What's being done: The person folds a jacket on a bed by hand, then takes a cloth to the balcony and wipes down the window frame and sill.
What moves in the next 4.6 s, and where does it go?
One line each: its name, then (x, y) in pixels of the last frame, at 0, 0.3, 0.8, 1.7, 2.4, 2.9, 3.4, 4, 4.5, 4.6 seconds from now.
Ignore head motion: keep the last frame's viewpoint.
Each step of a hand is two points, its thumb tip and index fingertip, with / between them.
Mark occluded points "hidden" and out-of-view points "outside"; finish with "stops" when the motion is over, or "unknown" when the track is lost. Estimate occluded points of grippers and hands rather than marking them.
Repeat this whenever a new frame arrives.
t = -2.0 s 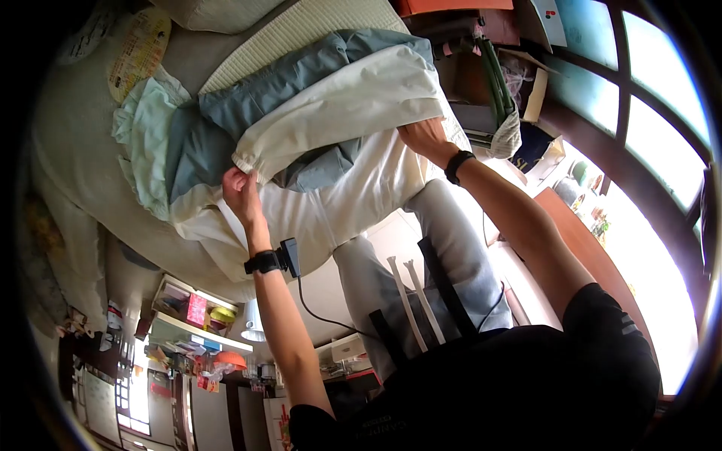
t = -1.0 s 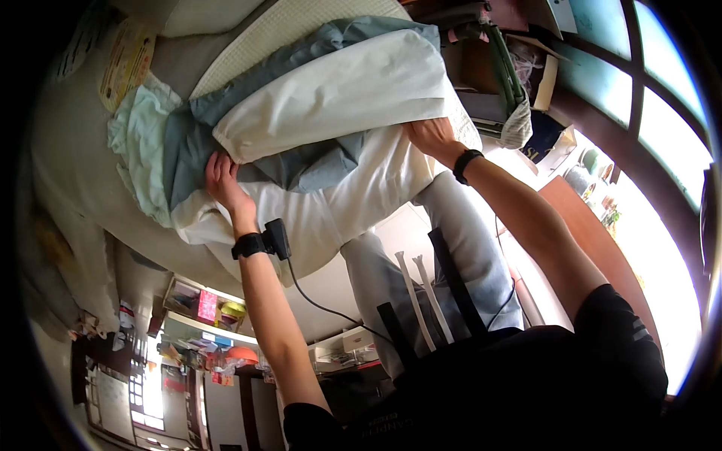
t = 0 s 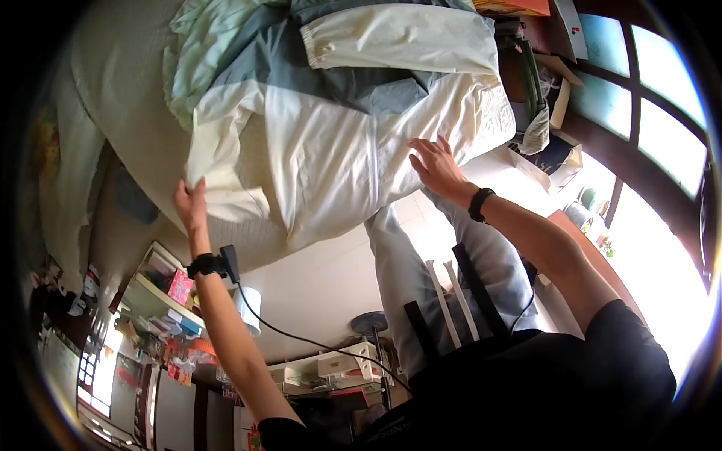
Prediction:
cream and grey-blue jacket: (344, 113) (339, 125) (365, 119) (386, 97) (378, 65) (380, 64) (380, 65) (375, 62) (377, 68) (380, 62)
left hand: (200, 178)/(193, 180) (194, 211)/(177, 177) (360, 221)/(358, 208) (250, 123)/(266, 105) (229, 108)/(252, 70) (252, 102)/(264, 88) (244, 90)/(259, 77) (249, 94)/(261, 79) (259, 102)/(264, 105) (265, 93)/(258, 100)
right hand: (410, 159)/(408, 141) (281, 248)/(266, 187) (382, 164)/(364, 171) (459, 158)/(453, 155) (492, 88)/(481, 72) (486, 36)/(487, 26) (477, 45)/(475, 41) (478, 34)/(471, 35) (488, 48)/(501, 37) (481, 46)/(497, 29)

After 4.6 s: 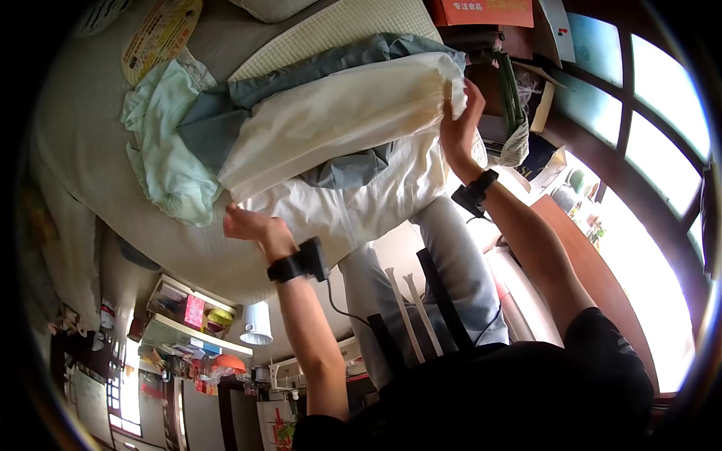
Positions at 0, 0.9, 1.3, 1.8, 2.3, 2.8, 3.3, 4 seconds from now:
cream and grey-blue jacket: (336, 141) (336, 160) (335, 170) (340, 177) (355, 202) (354, 193) (336, 168) (344, 154)
left hand: (234, 195)/(229, 197) (283, 253)/(270, 253) (283, 261)/(279, 257) (314, 294)/(307, 287) (316, 336)/(311, 327) (225, 242)/(232, 222) (265, 177)/(233, 164) (227, 185)/(206, 193)
right hand: (446, 103)/(465, 81) (436, 185)/(440, 181) (436, 204)/(438, 207) (431, 243)/(428, 235) (468, 272)/(467, 276) (482, 150)/(481, 135) (400, 99)/(406, 71) (446, 77)/(453, 72)

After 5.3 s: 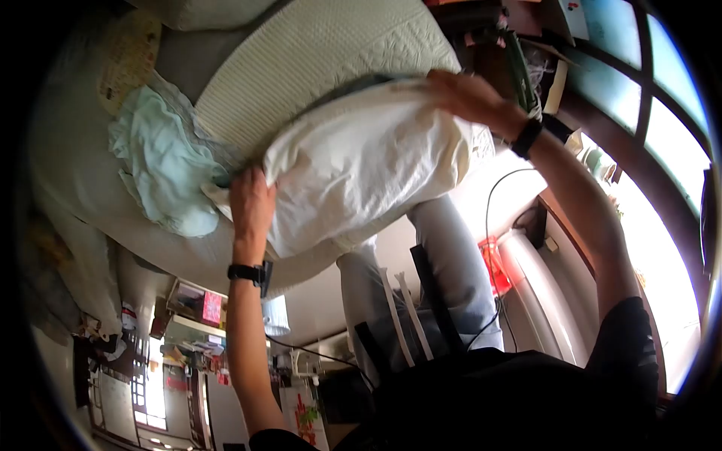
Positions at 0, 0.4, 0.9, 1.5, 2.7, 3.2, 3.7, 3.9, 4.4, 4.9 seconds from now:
cream and grey-blue jacket: (361, 160) (370, 203) (359, 152) (359, 131) (356, 131) (348, 169) (347, 172) (337, 151) stops
left hand: (273, 185)/(261, 176) (274, 272)/(263, 257) (351, 300)/(345, 291) (278, 225)/(272, 227) (283, 216)/(259, 208) (325, 291)/(318, 279) (288, 268)/(299, 251) (253, 207)/(241, 182) (291, 202)/(258, 195) (296, 197)/(278, 192)
right hand: (439, 103)/(432, 81) (498, 160)/(487, 151) (521, 152)/(512, 124) (365, 243)/(376, 217) (353, 244)/(355, 235) (411, 278)/(408, 277) (440, 237)/(435, 231) (460, 151)/(449, 139) (435, 151)/(444, 143) (391, 188)/(402, 181)

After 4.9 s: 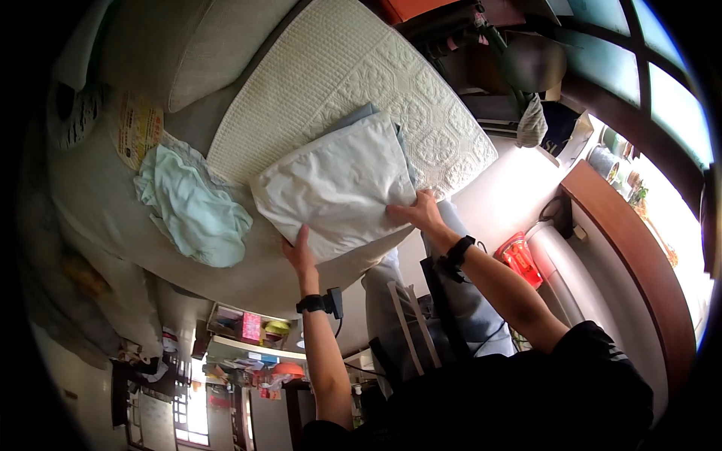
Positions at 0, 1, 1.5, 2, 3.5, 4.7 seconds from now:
cream and grey-blue jacket: (336, 183) (364, 198) (348, 146) (348, 142) (352, 159) (341, 163)
left hand: (305, 227)/(291, 223) (320, 238)/(304, 218) (302, 214)/(277, 196) (318, 204)/(304, 210) (312, 226)/(310, 228) (285, 167)/(249, 155)
right hand: (390, 210)/(403, 199) (433, 174)/(428, 167) (428, 146)/(432, 104) (422, 161)/(437, 147) (431, 187)/(433, 183) (371, 120)/(382, 79)

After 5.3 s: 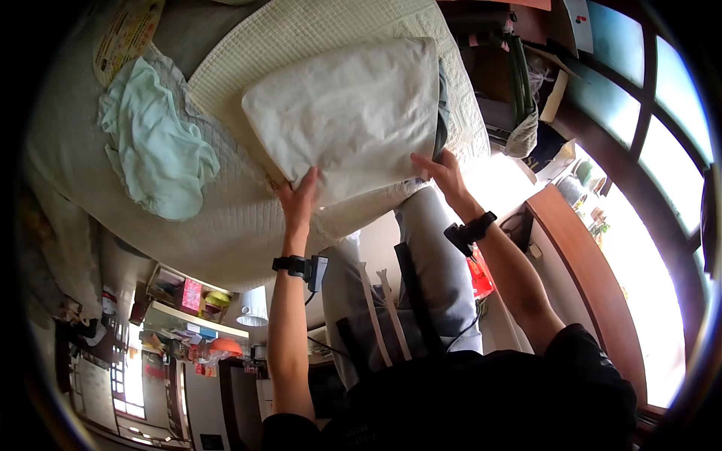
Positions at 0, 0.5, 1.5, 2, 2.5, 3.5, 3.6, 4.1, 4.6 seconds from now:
cream and grey-blue jacket: (347, 118) (357, 144) (354, 109) (348, 114) (380, 109) (405, 96) (398, 78) outside outside
left hand: (314, 170)/(304, 163) (303, 199)/(310, 192) (332, 106)/(312, 75) (290, 145)/(257, 139) (392, 146)/(333, 111) (399, 98)/(361, 78) (387, 78)/(345, 59) (388, 12)/outside (408, 42)/outside
right hand: (415, 158)/(420, 153) (436, 175)/(426, 167) (367, 95)/(367, 62) (391, 125)/(405, 91) (390, 117)/(378, 107) (428, 103)/(429, 91) (428, 81)/(425, 67) (389, 3)/outside (412, 22)/(411, 3)

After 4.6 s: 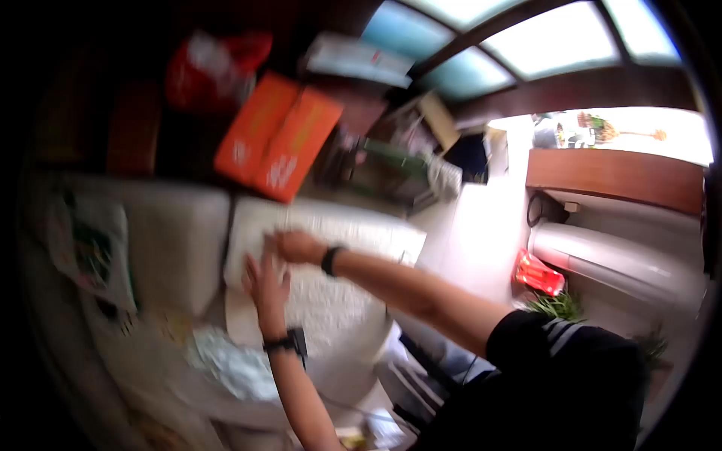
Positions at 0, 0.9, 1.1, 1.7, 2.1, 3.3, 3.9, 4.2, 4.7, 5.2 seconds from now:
small grey cloth: (444, 178) (444, 178) (444, 178) (492, 211) (489, 314) (592, 337) (601, 311) (614, 299) (626, 263) (643, 233)
left hand: (284, 269)/(265, 247) (455, 266)/(445, 254) (457, 212)/(448, 205) (461, 271)/(452, 269) (472, 313)/(473, 309) (596, 351)/(595, 348) (614, 308)/(610, 310) (625, 301)/(624, 296) (635, 265)/(633, 259) (648, 233)/(648, 231)
right hand: (279, 254)/(271, 240) (466, 237)/(463, 230) (456, 204)/(452, 197) (501, 231)/(494, 232) (545, 339)/(536, 334) (601, 345)/(601, 342) (609, 319)/(615, 309) (622, 301)/(625, 298) (635, 265)/(638, 260) (648, 239)/(652, 233)

